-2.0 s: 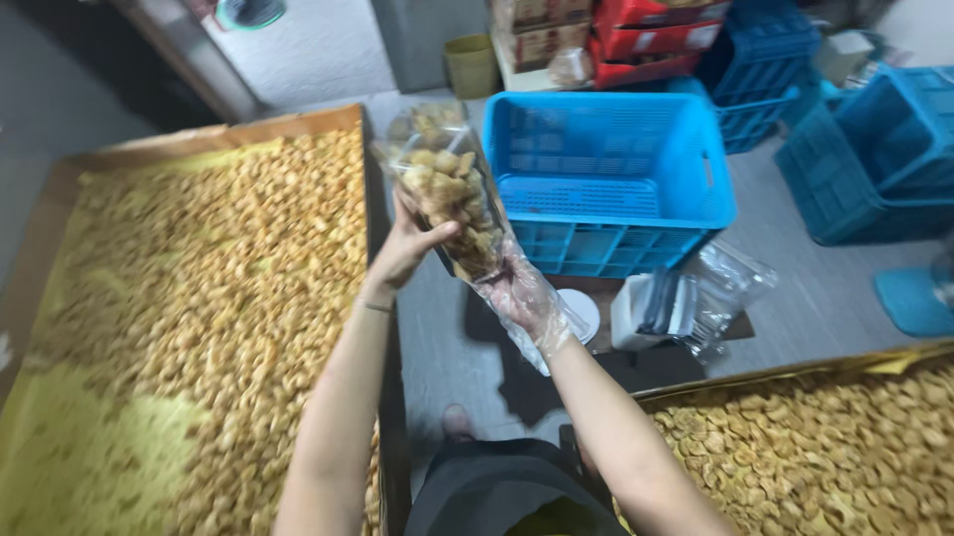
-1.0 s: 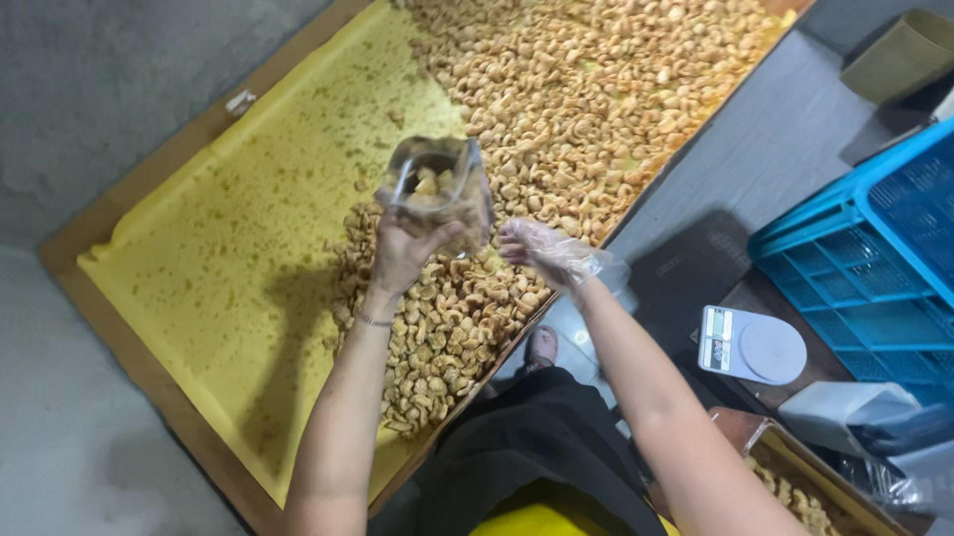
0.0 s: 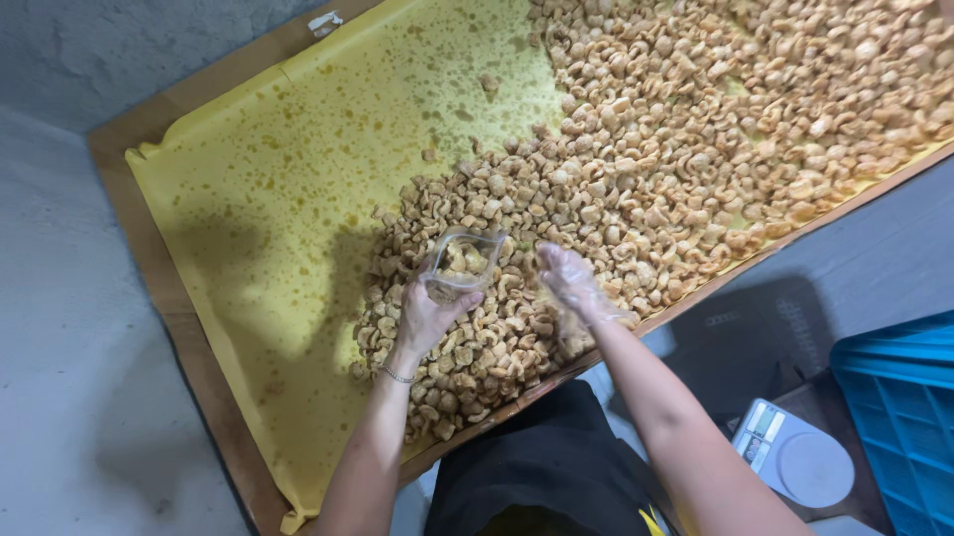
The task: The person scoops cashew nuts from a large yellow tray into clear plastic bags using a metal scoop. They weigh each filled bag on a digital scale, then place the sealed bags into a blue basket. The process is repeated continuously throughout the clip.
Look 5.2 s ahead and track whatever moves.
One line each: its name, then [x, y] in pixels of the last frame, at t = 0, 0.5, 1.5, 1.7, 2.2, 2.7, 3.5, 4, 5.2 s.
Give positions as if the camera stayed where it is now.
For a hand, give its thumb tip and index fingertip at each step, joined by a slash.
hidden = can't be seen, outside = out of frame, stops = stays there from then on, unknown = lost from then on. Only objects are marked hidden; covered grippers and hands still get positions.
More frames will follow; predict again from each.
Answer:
clear plastic pouch of nuts: [461, 266] [493, 245] [542, 208] [531, 217] [531, 212] [522, 209] [514, 209] [529, 211] [525, 390]
left hand: [479, 299]/[465, 271] [511, 273]/[488, 214] [536, 225]/[511, 137] [518, 178]/[514, 164] [525, 182]/[507, 195] [520, 162]/[509, 156] [513, 186]/[488, 187] [544, 173]/[526, 169] [500, 327]/[484, 325]
right hand: [541, 272]/[535, 258] [520, 226]/[500, 210] [565, 228]/[537, 215] [572, 229]/[549, 210] [576, 229]/[553, 205] [565, 235]/[550, 207] [568, 240]/[541, 218] [576, 237]/[553, 219] [521, 310]/[513, 282]

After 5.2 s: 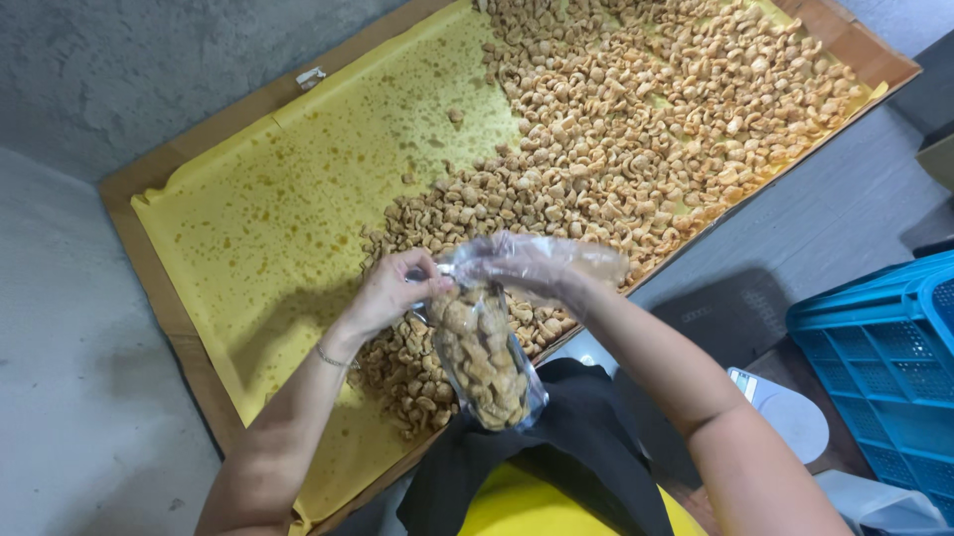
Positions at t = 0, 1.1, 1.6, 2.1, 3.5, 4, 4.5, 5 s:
clear plastic pouch of nuts: [483, 347] [492, 361] [519, 354] [576, 367] outside outside outside outside
left hand: [451, 287]/[438, 289] [471, 299]/[474, 293] [495, 278]/[503, 250] [573, 295]/[563, 285] outside outside [928, 398]/[935, 411] [915, 318]/[890, 308]
right hand: [471, 272]/[465, 254] [501, 289]/[491, 275] [534, 280]/[522, 269] [585, 300]/[586, 306] outside outside outside outside

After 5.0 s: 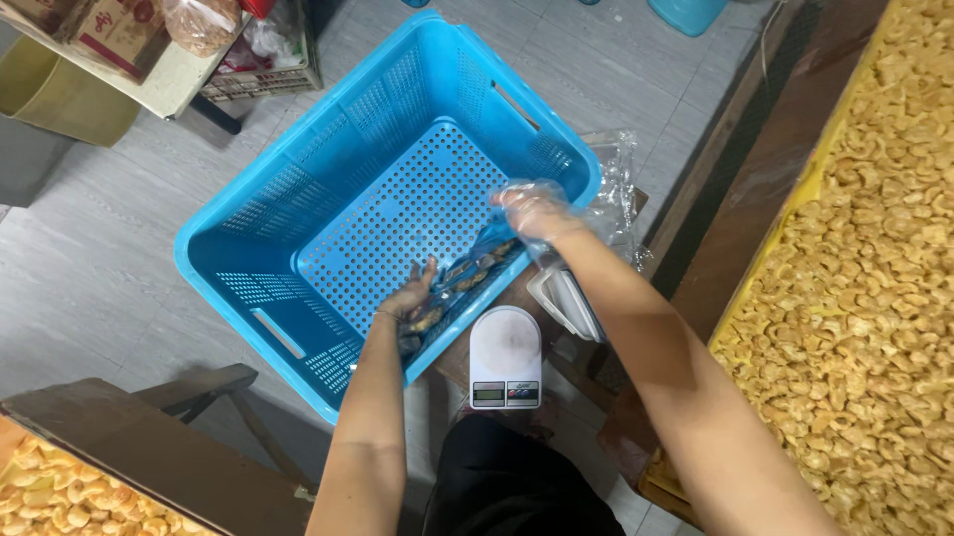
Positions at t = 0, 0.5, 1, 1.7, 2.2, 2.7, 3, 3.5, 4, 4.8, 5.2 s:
clear silver-backed plastic pouch: hidden hidden hidden [469, 337] outside outside outside outside outside outside outside
left hand: [435, 264]/[422, 267] [561, 252]/[524, 232] [532, 262]/[529, 263] [498, 359]/[492, 360] outside outside outside outside outside outside outside
right hand: [510, 215]/[489, 205] [580, 266]/[573, 243] [583, 279]/[576, 256] [494, 343]/[492, 343] [460, 533]/[468, 532] outside outside outside outside outside outside

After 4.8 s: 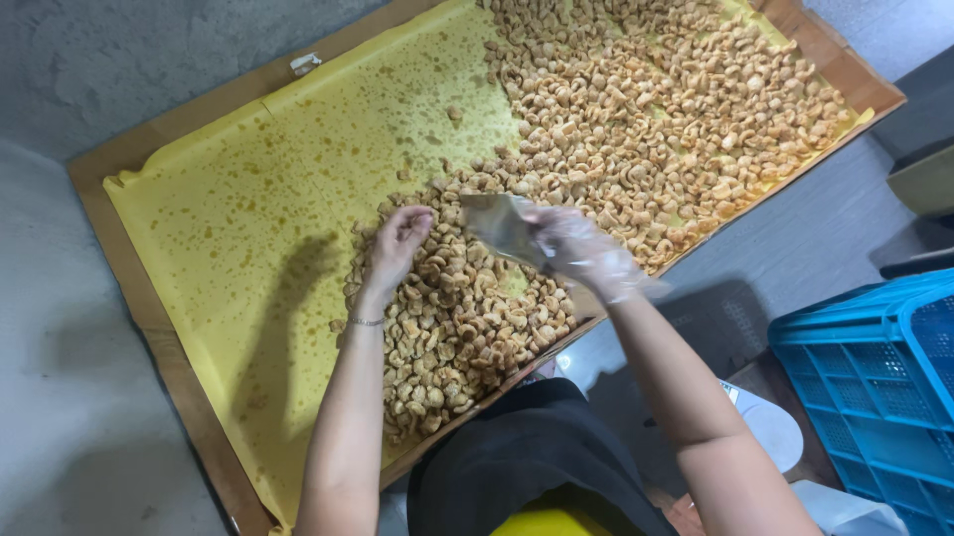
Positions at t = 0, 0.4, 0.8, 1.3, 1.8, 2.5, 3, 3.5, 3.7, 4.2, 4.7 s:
clear silver-backed plastic pouch: [504, 228] [431, 170] [308, 223] [309, 270] [378, 264] [460, 254] [425, 280] [402, 279] [402, 280] [407, 251] [466, 253]
left hand: [434, 221]/[435, 216] [408, 211]/[433, 184] [288, 251]/[271, 210] [304, 290]/[284, 258] [370, 289]/[359, 249] [472, 281]/[436, 243] [439, 290]/[411, 259] [403, 300]/[377, 257] [406, 300]/[380, 257] [414, 275]/[383, 227] [482, 265]/[443, 222]
right hand: [546, 230]/[527, 230] [441, 163]/[434, 174] [365, 235]/[354, 188] [414, 299]/[376, 286] [421, 270]/[408, 242] [465, 209]/[469, 189] [463, 219]/[478, 211] [454, 321]/[438, 291] [460, 316]/[437, 299] [489, 233]/[485, 214] [504, 173]/[506, 168]

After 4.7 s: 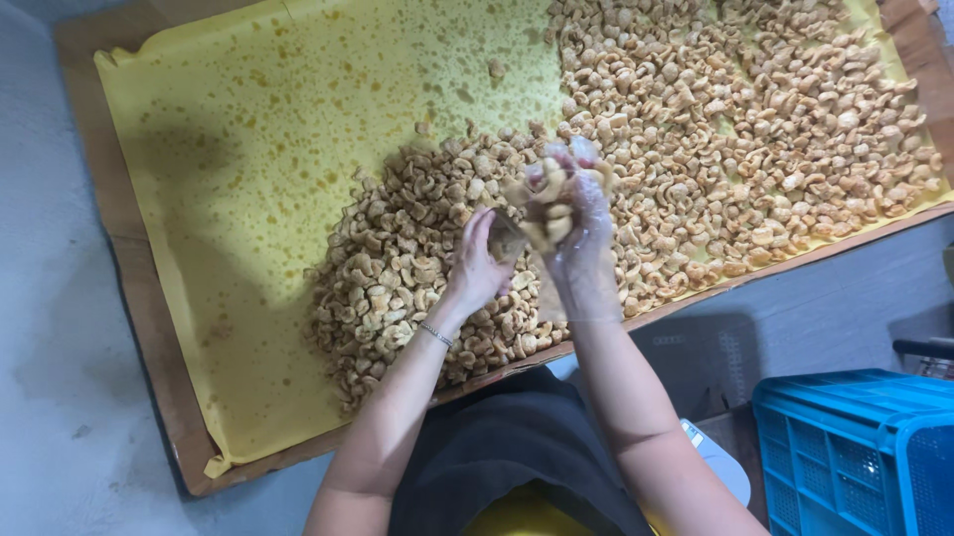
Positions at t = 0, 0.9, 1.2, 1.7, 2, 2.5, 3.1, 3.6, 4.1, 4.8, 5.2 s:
clear silver-backed plastic pouch: [504, 238] [488, 244] [472, 258] [450, 241] [447, 241] [439, 242] [472, 240] [491, 238] [441, 252] [453, 242] [468, 243]
left hand: [517, 254]/[488, 199] [488, 250]/[485, 218] [457, 272]/[456, 252] [433, 258]/[436, 224] [428, 262]/[433, 214] [419, 261]/[422, 220] [469, 268]/[462, 218] [488, 257]/[482, 210] [448, 251]/[427, 212] [438, 259]/[438, 212] [457, 262]/[453, 213]
right hand: [581, 178]/[583, 167] [506, 240]/[496, 227] [473, 279]/[471, 265] [532, 185]/[514, 185] [478, 331]/[463, 288] [466, 334]/[456, 292] [529, 242]/[525, 226] [512, 208]/[503, 186] [486, 283]/[473, 259] [497, 283]/[499, 280] [517, 247]/[508, 240]

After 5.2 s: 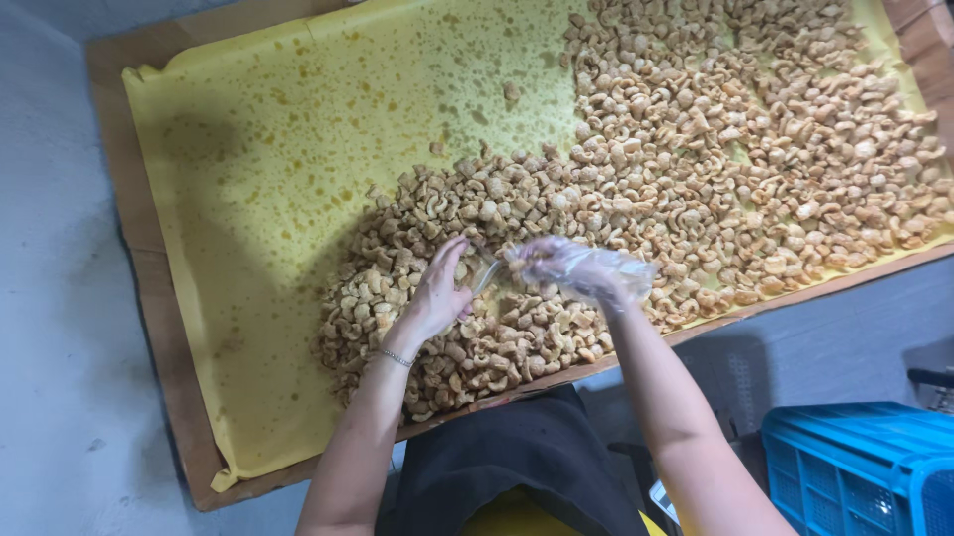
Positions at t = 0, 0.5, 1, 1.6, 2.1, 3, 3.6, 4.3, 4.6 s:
clear silver-backed plastic pouch: [477, 272] [492, 272] [489, 279] [466, 290] [450, 274] [478, 280] [506, 271] [481, 257] [450, 266]
left hand: [465, 292]/[463, 243] [487, 278]/[498, 247] [476, 294]/[494, 254] [452, 310]/[452, 270] [434, 286]/[437, 247] [464, 298]/[467, 253] [486, 271]/[501, 239] [461, 271]/[472, 236] [438, 286]/[438, 246]
right hand: [526, 277]/[517, 268] [547, 287]/[499, 275] [534, 277]/[522, 278] [478, 318]/[448, 291] [530, 251]/[509, 249] [520, 276]/[514, 261] [546, 263]/[509, 261] [533, 231]/[501, 237] [479, 290]/[471, 283]

